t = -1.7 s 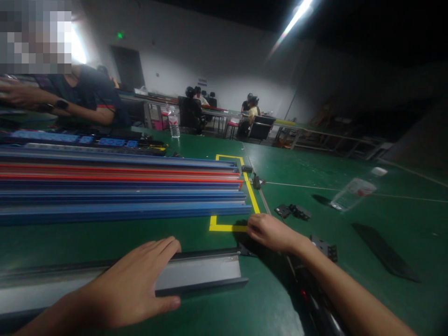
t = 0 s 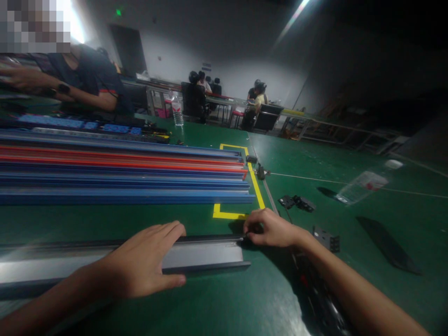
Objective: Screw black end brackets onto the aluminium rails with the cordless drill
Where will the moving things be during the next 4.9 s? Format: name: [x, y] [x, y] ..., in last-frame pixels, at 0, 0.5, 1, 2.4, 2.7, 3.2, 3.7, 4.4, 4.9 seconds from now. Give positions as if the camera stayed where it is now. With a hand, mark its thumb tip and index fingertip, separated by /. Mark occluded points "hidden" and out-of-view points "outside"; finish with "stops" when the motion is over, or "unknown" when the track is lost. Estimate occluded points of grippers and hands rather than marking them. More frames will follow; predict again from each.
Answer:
grey aluminium rail: [94, 258] [93, 258] [92, 258] [93, 259] [95, 259] [90, 259] [92, 254] [90, 254] [66, 261]
black end bracket: [245, 232] [247, 232] [247, 232] [262, 235] [261, 240] [250, 247] [239, 251] stops
left hand: [183, 277]/[184, 244] [184, 277]/[185, 243] [183, 278]/[183, 245] [183, 277]/[184, 246] [182, 276]/[183, 246] [181, 276]/[181, 247] [173, 275]/[178, 243] [172, 277]/[176, 245] [173, 279]/[179, 244]
right hand: [252, 237]/[246, 237] [254, 217]/[249, 217] [257, 213]/[252, 214] [270, 229]/[271, 234] [270, 234]/[270, 241] [265, 243]/[262, 252] [251, 249]/[254, 251] [254, 277]/[242, 243] [242, 282]/[242, 243]

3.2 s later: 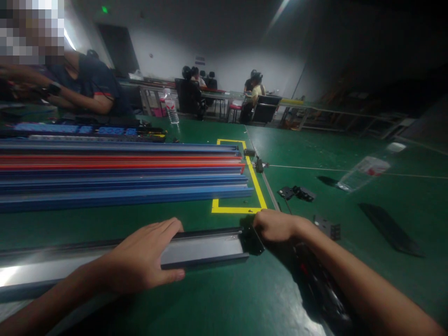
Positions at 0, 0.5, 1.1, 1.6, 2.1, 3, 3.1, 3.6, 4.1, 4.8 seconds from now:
grey aluminium rail: [91, 259] [93, 254] [91, 254] [67, 262] [180, 251] [124, 263] [126, 263] [126, 260] [129, 261] [132, 260]
black end bracket: [251, 239] [240, 244] [238, 244] [238, 243] [233, 247] [237, 249] stops
left hand: [182, 271]/[181, 242] [175, 269]/[178, 239] [174, 272]/[177, 241] [174, 273]/[180, 240] [179, 284]/[193, 232] [237, 268]/[246, 243] stops
right hand: [266, 234]/[263, 243] [251, 241]/[255, 243] [255, 268]/[242, 236] [243, 273]/[242, 235] [237, 275]/[238, 236] [258, 217]/[249, 210] [257, 217]/[249, 212] [260, 208]/[255, 208] [281, 202]/[278, 206] [284, 197]/[284, 201]

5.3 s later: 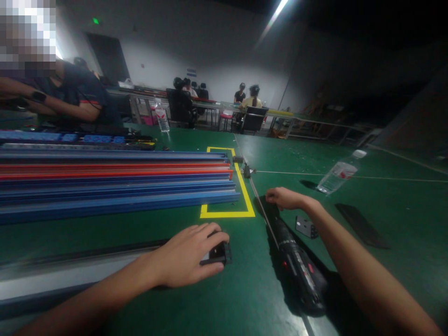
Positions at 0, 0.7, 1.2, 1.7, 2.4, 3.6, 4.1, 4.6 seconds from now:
grey aluminium rail: [112, 267] [111, 266] [111, 266] [109, 266] [105, 266] [130, 257] [140, 254] [150, 252]
left hand: [222, 267]/[231, 242] [222, 267]/[231, 242] [222, 267]/[231, 242] [222, 267]/[231, 242] [222, 267]/[230, 243] [220, 265]/[231, 243] [219, 264]/[231, 242] [212, 263]/[225, 240]

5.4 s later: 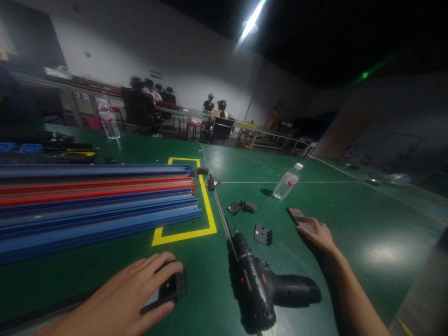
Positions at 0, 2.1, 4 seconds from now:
grey aluminium rail: [59, 313] outside hidden
left hand: [165, 302]/[182, 268] [169, 310]/[182, 275] [174, 316]/[187, 267]
right hand: [300, 226]/[305, 221] [276, 266]/[267, 242] unknown

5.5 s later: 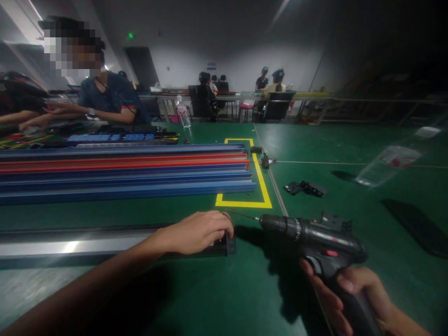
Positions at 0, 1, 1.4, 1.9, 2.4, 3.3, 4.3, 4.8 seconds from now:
grey aluminium rail: [112, 245] [117, 244] [112, 245] [99, 239] [100, 239] [52, 248] [79, 243] [83, 243]
black end bracket: [229, 244] [229, 245] [223, 245] [213, 239] [215, 238] [198, 241] [203, 239] [207, 234]
black cordless drill: [326, 247] [337, 244] [337, 238] hidden hidden [307, 236] [311, 241] [320, 239]
left hand: [225, 232]/[231, 240] [226, 235]/[229, 242] [215, 233]/[222, 244] [208, 225]/[214, 236] [209, 226]/[218, 234] [204, 220]/[210, 203] [206, 222]/[211, 219] [201, 211]/[213, 197]
right hand: [342, 282]/[311, 271] [362, 285]/[330, 275] [357, 277]/[327, 265] unknown

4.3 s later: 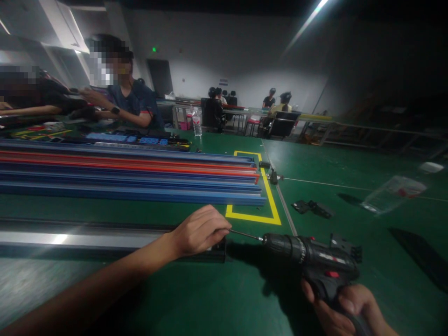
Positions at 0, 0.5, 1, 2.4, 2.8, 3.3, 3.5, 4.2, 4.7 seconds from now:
grey aluminium rail: [112, 242] [117, 242] [116, 241] [122, 242] [124, 242] [131, 242] [131, 240] [133, 238] [129, 238]
black end bracket: [221, 249] [226, 245] [229, 248] [229, 251] [231, 252] [231, 245] [232, 245] [233, 246] [232, 251]
black cordless drill: [324, 262] [333, 262] [333, 265] [324, 263] [324, 263] [322, 260] [322, 262] [328, 261] [326, 263]
left hand: [223, 233]/[230, 230] [220, 222]/[231, 209] [219, 234]/[237, 238] [225, 242]/[231, 248] [227, 244]/[233, 250] [228, 236]/[232, 240] [228, 235]/[231, 240] [223, 233]/[229, 235] [224, 235]/[229, 240]
right hand: [339, 302]/[312, 294] [353, 300]/[326, 294] [355, 309]/[326, 301] [343, 307]/[318, 301] [345, 308]/[318, 301] [343, 301]/[317, 295] [343, 303]/[317, 296] [349, 303]/[326, 297] [351, 299]/[326, 299]

